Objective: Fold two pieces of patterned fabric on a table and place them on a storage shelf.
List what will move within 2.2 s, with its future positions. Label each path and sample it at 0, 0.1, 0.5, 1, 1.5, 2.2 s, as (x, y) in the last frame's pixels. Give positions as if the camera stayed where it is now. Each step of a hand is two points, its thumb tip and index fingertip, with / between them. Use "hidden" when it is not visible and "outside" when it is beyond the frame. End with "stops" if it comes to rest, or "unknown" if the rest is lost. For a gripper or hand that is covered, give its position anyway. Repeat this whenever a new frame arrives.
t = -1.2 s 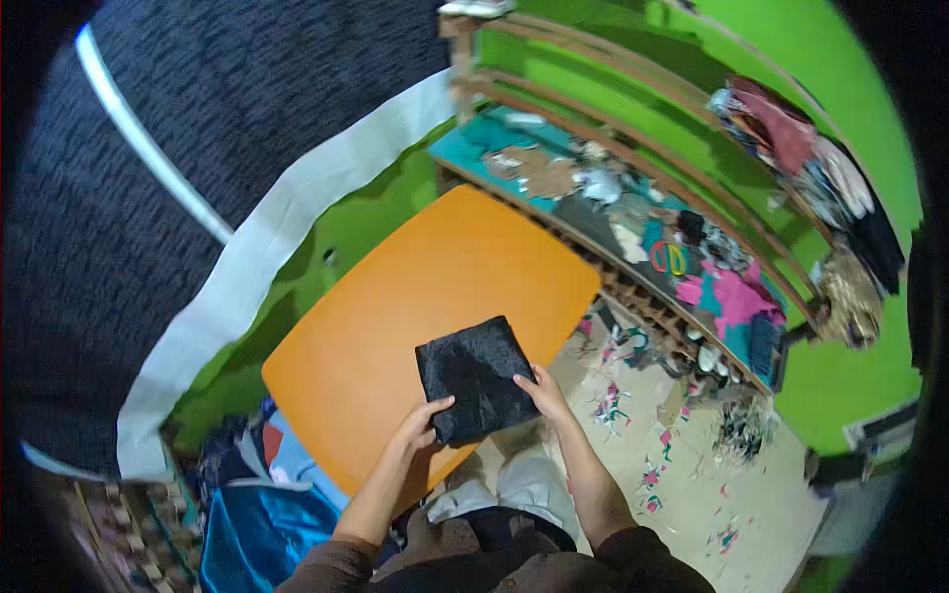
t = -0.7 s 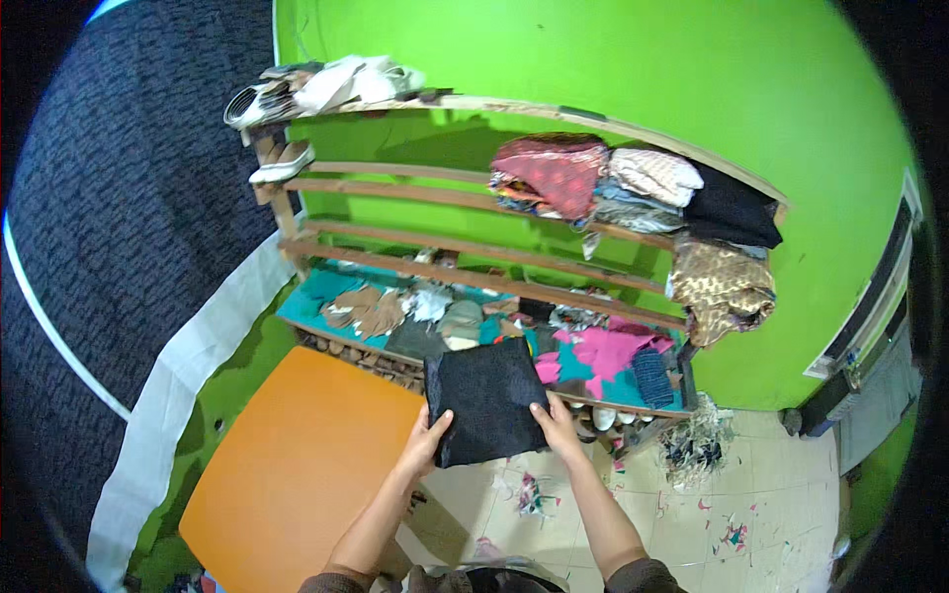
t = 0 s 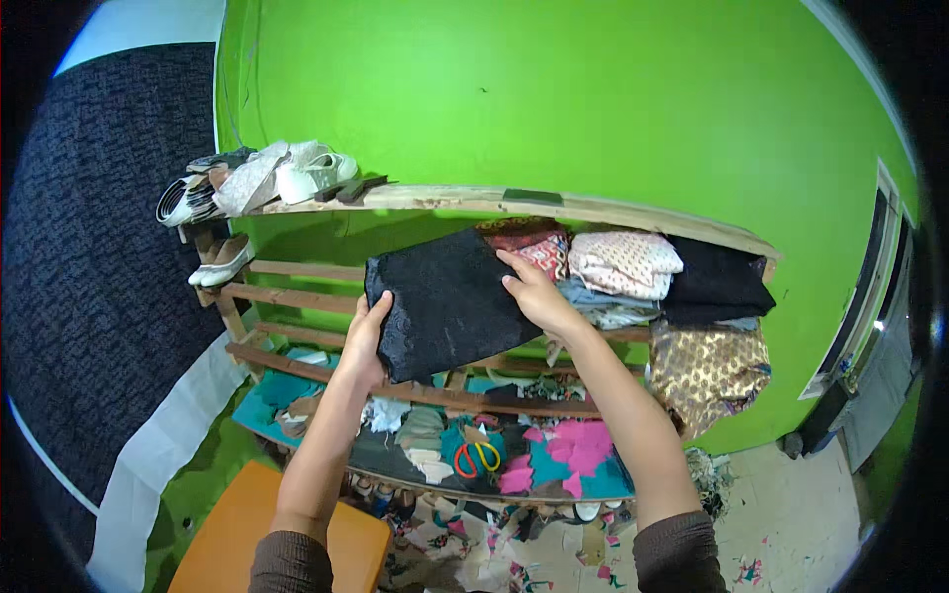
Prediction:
folded black fabric: (451, 304) (454, 284) (476, 257) (522, 251) stops
left hand: (388, 289)/(389, 284) (391, 269)/(393, 268) (419, 238)/(435, 245) (485, 223)/(497, 231) (495, 272)/(502, 247) (503, 418)/(501, 388)
right hand: (504, 277)/(499, 251) (503, 258)/(497, 237) (526, 233)/(546, 221) (572, 251)/(575, 227) (539, 276)/(549, 253) (520, 408)/(529, 381)

